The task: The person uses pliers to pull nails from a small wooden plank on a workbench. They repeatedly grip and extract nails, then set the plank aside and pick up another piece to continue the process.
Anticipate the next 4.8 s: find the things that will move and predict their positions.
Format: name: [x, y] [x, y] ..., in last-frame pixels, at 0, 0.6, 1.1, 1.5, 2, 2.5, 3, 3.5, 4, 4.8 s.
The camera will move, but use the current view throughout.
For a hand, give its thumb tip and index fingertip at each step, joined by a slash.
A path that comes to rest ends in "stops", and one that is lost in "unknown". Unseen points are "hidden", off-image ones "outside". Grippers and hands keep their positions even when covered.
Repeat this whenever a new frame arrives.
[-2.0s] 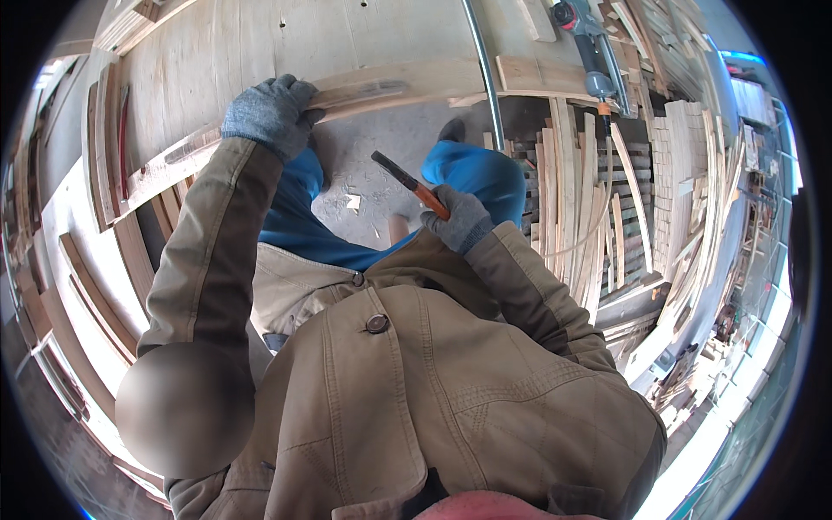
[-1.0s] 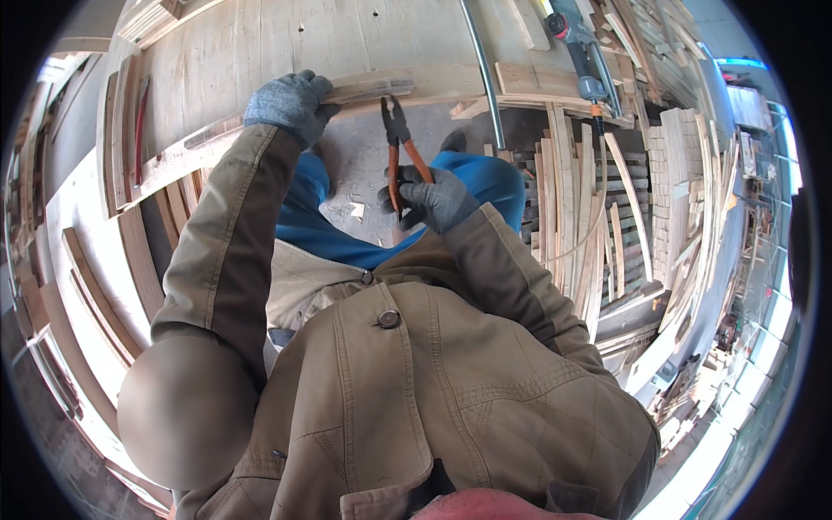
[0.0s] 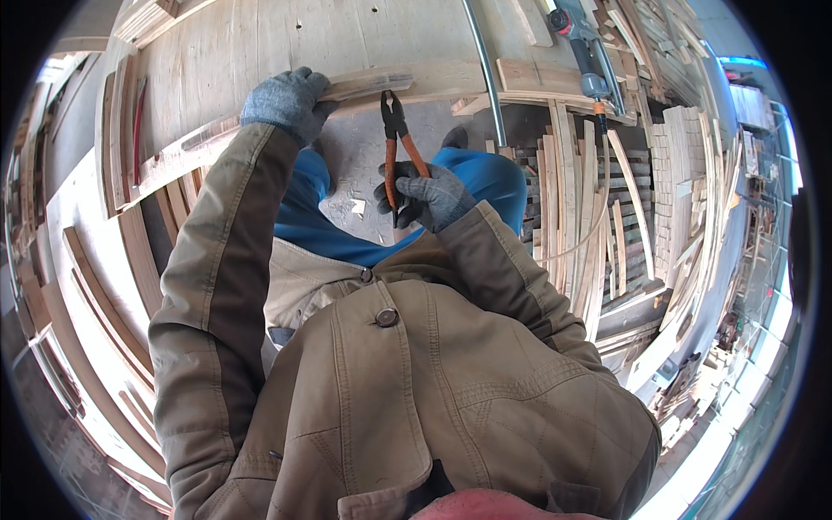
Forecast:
right hand: [400, 177]/[384, 172] [410, 173]/[386, 170] [417, 175]/[388, 171] [417, 175]/[389, 171] [414, 177]/[382, 175] [400, 177]/[381, 183] [389, 182]/[372, 185] stops

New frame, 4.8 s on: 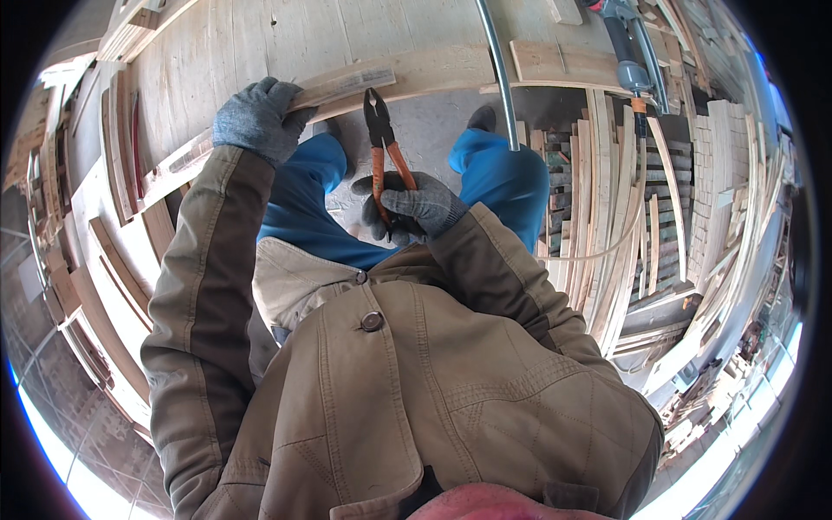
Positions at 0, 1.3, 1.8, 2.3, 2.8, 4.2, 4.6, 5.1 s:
orange-handled pliers: [383, 142] [385, 142] [357, 169] [383, 153] [395, 160] [397, 137] [409, 162] [422, 174]
short gray-streaked wooden plank: hidden [313, 93] [309, 88] [312, 87] [320, 85] [324, 84] [318, 82] [326, 79]
right hand: [382, 192]/[361, 188] [377, 185]/[381, 198] [357, 202]/[359, 200] [375, 213]/[361, 201] [392, 227]/[371, 200] [401, 209]/[378, 182] [411, 234]/[390, 201] [419, 243]/[404, 212]

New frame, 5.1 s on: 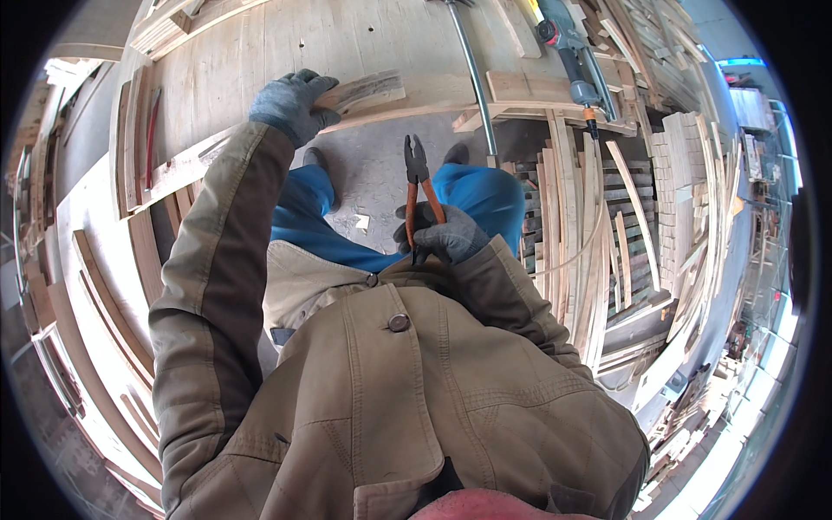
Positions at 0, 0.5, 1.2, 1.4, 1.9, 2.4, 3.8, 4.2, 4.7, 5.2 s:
orange-handled pliers: [419, 179] [419, 176] [403, 132] [415, 110] [403, 86] [421, 88] [404, 107] [405, 117] [408, 123] [444, 119]
right hand: [417, 238]/[401, 215] [416, 234]/[403, 211] [405, 178]/[420, 134] [414, 169]/[428, 126] [415, 145]/[422, 97] [429, 149]/[437, 111] [413, 147]/[420, 121] [413, 156]/[424, 130] [415, 158]/[426, 138] [452, 156]/[456, 141]

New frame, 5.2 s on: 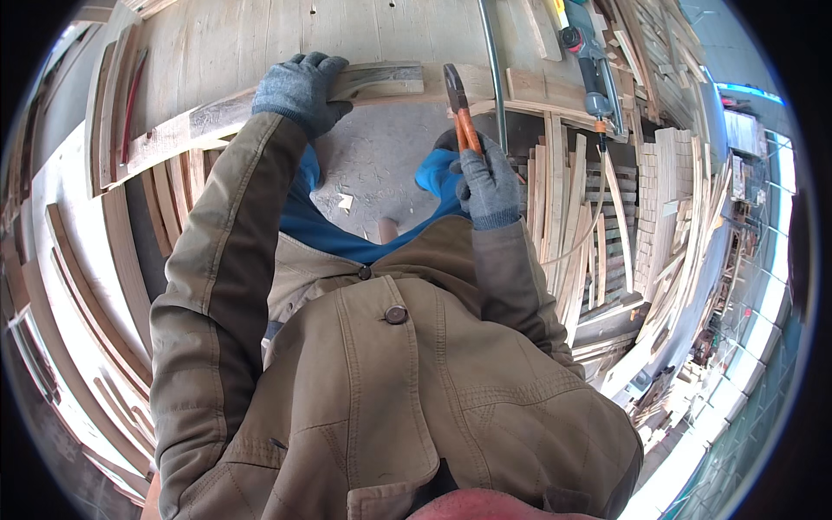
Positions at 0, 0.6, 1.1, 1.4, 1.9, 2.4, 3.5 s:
orange-handled pliers: [462, 112] [522, 74] [510, 51] stops
right hand: [463, 150]/[467, 134] [515, 110]/[543, 98] [524, 76]/[549, 73] [550, 82]/[571, 84] [540, 93]/[549, 92] [547, 101]/[557, 90] [439, 95]/[444, 94]

